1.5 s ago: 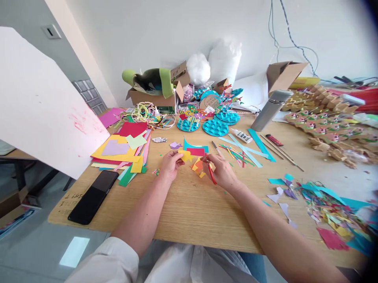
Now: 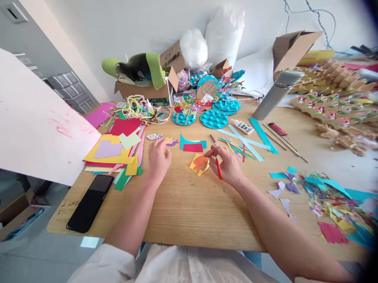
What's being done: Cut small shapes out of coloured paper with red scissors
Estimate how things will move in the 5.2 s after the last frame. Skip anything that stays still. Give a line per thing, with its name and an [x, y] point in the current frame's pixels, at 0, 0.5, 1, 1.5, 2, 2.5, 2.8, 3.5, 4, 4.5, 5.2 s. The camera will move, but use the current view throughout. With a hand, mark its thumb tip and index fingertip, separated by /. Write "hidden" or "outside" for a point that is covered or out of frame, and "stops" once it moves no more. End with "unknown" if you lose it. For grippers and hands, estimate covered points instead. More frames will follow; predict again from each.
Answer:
red scissors: [218, 166] [206, 204] [266, 214] [215, 164] [211, 161] [208, 165] [209, 164] [213, 165] [211, 165] stops
orange paper piece: [201, 162] [201, 162] [201, 162] [201, 165] [201, 165] [200, 165] [199, 166] [193, 167] [189, 163] stops
yellow paper scraps: [196, 167] [204, 172] [262, 180] [263, 184] stops
left hand: [168, 150]/[168, 140] [182, 171]/[193, 157] [182, 170]/[193, 160] [183, 174]/[196, 166] [185, 176]/[198, 168] [193, 175]/[197, 174] [193, 174]/[196, 175] [189, 167]/[190, 169] [188, 164]/[186, 166] stops
right hand: [212, 159]/[209, 159] [208, 201]/[204, 203] [267, 211]/[258, 203] [212, 161]/[214, 162] [211, 157]/[210, 159] [208, 162]/[207, 159] [208, 161]/[207, 160] [203, 161]/[206, 159] [205, 160]/[207, 161] stops

